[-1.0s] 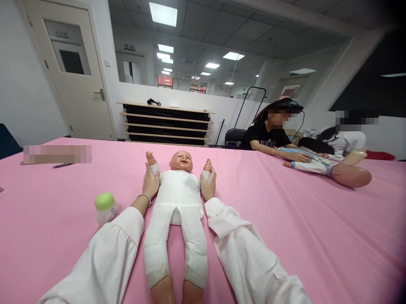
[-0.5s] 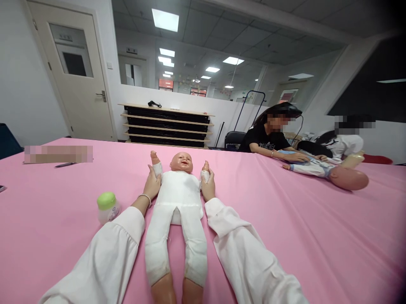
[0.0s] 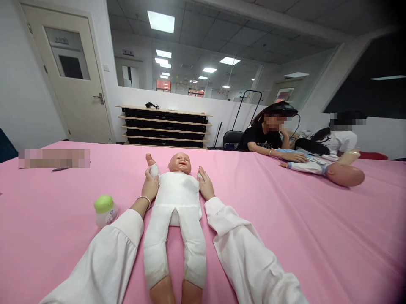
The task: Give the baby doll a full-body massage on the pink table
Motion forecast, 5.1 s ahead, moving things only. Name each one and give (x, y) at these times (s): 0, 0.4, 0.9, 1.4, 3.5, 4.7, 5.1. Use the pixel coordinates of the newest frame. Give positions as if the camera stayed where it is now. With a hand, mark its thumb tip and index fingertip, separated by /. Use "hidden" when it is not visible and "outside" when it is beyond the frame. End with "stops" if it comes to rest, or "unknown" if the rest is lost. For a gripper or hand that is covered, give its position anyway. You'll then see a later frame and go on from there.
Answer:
left hand: (158, 175)/(150, 166) (160, 176)/(154, 167) (158, 176)/(154, 165) (157, 175)/(158, 171) (150, 200)/(150, 186) (160, 171)/(152, 162) (159, 174)/(158, 172)
right hand: (200, 176)/(198, 167) (200, 176)/(199, 167) (201, 177)/(201, 167) (201, 176)/(201, 167) (202, 190)/(199, 186) (200, 175)/(207, 165) (198, 173)/(198, 168)

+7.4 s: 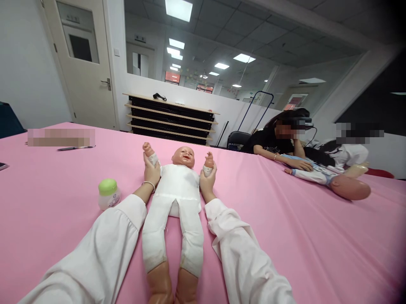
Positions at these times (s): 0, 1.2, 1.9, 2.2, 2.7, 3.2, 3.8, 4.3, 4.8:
left hand: (157, 162)/(144, 152) (163, 165)/(165, 152) (154, 163)/(139, 158) (156, 162)/(141, 154) (164, 166)/(168, 153) (161, 165)/(155, 150) (160, 165)/(153, 150) (164, 169)/(173, 158) (153, 164)/(143, 157)
right hand: (203, 171)/(212, 162) (195, 174)/(186, 167) (217, 173)/(225, 174) (214, 170)/(225, 167) (196, 173)/(187, 166) (207, 171)/(215, 162) (200, 174)/(198, 163) (195, 174)/(187, 167) (218, 172)/(226, 172)

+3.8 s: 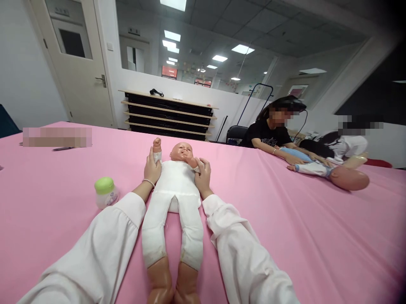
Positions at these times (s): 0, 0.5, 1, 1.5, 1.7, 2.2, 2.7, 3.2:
left hand: (159, 161)/(151, 147) (163, 165)/(171, 155) (152, 161)/(141, 154) (157, 160)/(146, 146) (160, 161)/(160, 147) (161, 165)/(169, 154) unknown
right hand: (198, 170)/(196, 159) (194, 170)/(185, 162) (217, 167)/(225, 167) (196, 168)/(194, 159) (190, 169)/(184, 163) (190, 168)/(184, 161) (214, 168)/(222, 166) (200, 167)/(204, 156)

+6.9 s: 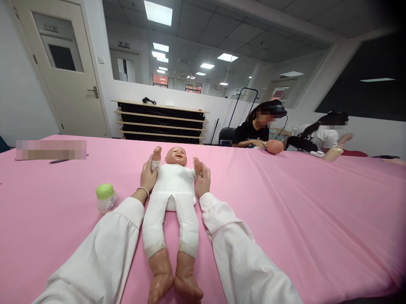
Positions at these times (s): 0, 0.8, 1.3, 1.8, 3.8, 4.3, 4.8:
left hand: (157, 168)/(151, 155) (157, 169)/(152, 156) (148, 168)/(135, 163) (147, 168)/(135, 164) (150, 166)/(138, 160) (143, 167)/(134, 166) unknown
right hand: (199, 174)/(201, 163) (199, 173)/(205, 163) (215, 174)/(222, 174) unknown

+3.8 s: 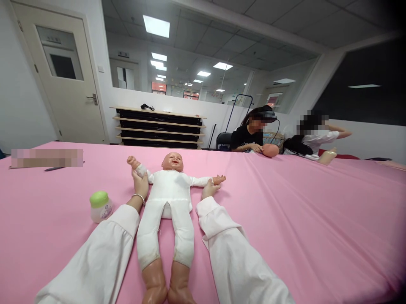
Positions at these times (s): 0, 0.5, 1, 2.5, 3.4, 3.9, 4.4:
right hand: (212, 179)/(220, 178) (213, 178)/(221, 178) (199, 177)/(205, 167) (187, 180)/(183, 172) (209, 178)/(218, 174) (209, 176)/(217, 173) (197, 177)/(201, 167)

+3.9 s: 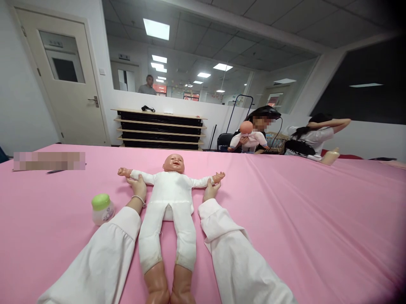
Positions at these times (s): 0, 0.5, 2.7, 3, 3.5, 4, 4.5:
left hand: (139, 174)/(126, 173) (148, 174)/(137, 164) (143, 174)/(130, 173) stops
right hand: (210, 178)/(218, 174) (199, 179)/(203, 169) (213, 179)/(218, 176) stops

